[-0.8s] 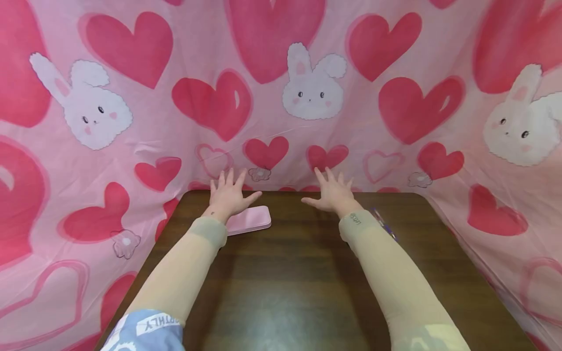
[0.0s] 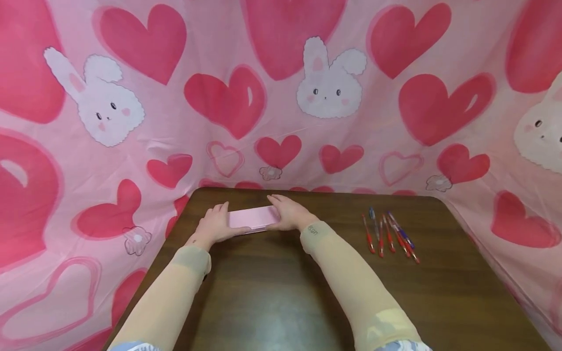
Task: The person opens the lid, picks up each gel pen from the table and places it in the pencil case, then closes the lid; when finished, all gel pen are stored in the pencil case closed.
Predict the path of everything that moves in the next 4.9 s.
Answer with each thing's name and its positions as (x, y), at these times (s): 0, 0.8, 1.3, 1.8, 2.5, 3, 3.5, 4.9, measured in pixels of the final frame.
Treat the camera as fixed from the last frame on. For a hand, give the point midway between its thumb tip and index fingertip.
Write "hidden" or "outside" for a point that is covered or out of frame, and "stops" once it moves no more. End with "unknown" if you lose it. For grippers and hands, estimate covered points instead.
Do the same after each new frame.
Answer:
pink pencil case: (252, 219) (249, 221) (271, 228) (293, 236) (294, 236) (294, 237) (297, 237) (297, 231)
left hand: (236, 216) (235, 226) (256, 231) (277, 237) (280, 239) (279, 238) (276, 236) (277, 234)
right hand: (266, 213) (259, 222) (280, 230) (301, 238) (303, 240) (304, 238) (309, 232) (310, 200)

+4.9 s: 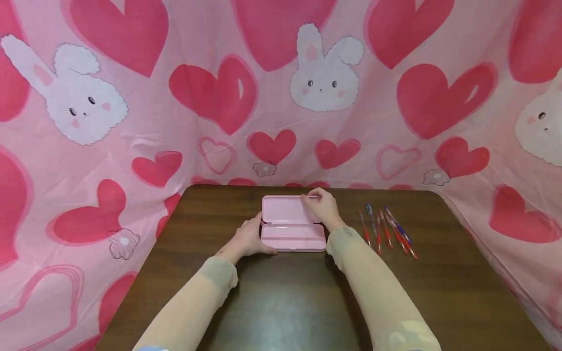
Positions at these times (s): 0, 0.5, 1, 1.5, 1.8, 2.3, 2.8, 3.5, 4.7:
blue gel pen: (399, 226) (399, 226) (399, 226) (399, 226) (399, 226) (397, 224) (396, 224) (377, 209) (307, 211)
right hand: (305, 197) (305, 199) (339, 195) (404, 211) (414, 227) (408, 233) (407, 234) (387, 221) (321, 219)

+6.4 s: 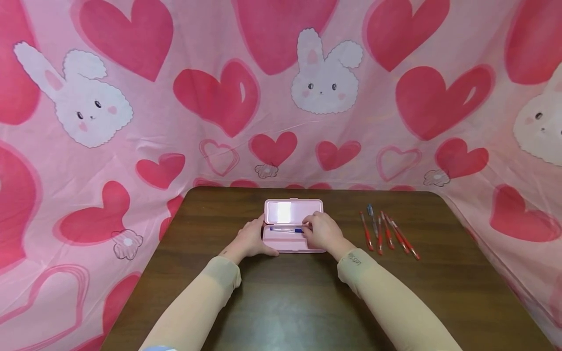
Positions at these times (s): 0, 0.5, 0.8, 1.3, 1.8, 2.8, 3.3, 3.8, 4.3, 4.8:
red gel pen: (405, 239) (405, 239) (405, 239) (405, 239) (405, 239) (400, 235) (394, 230) (373, 221) (347, 218) (324, 218)
right hand: (304, 229) (334, 214) (353, 214) (383, 217) (405, 228) (409, 242) (400, 235) (379, 229) (353, 223) (331, 223)

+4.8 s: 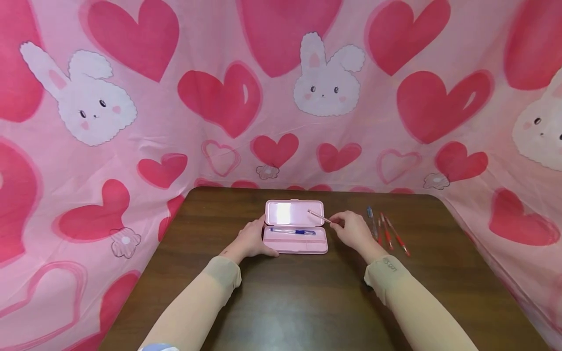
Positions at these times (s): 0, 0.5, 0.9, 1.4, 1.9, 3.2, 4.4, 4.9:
red gel pen: (325, 219) (301, 227) (294, 233) stops
right hand: (331, 224) (307, 233) (297, 237) (295, 238) (296, 237) (351, 215) (405, 239) (405, 242)

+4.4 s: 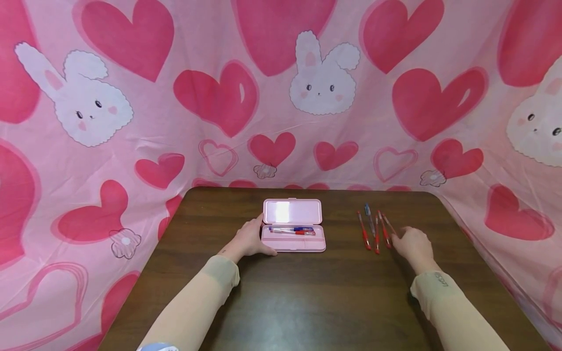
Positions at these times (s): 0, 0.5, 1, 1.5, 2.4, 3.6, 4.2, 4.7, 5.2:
red gel pen: (393, 231) (393, 231) (383, 222) (365, 215) (323, 212) (292, 230) (292, 232) stops
right hand: (402, 236) (402, 239) (391, 231) (373, 225) (330, 220) (295, 235) (295, 237) (296, 235) (309, 224)

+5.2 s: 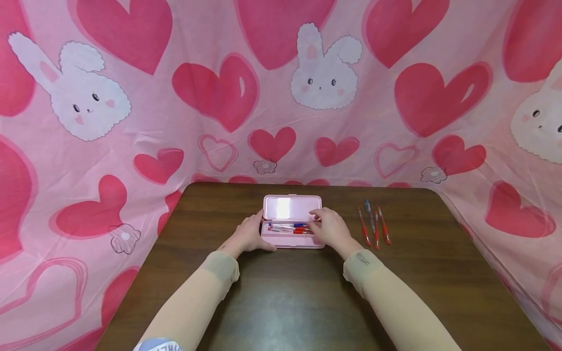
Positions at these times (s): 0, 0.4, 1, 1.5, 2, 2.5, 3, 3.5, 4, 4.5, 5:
red gel pen: (384, 225) (384, 225) (384, 225) (384, 225) (384, 225) (385, 225) (386, 225) (376, 213) (354, 208) (324, 208) (303, 217)
right hand: (309, 221) (330, 214) (365, 212) (387, 217) (391, 225) (389, 232) (391, 234) (381, 223) (360, 216) (333, 215) (311, 223)

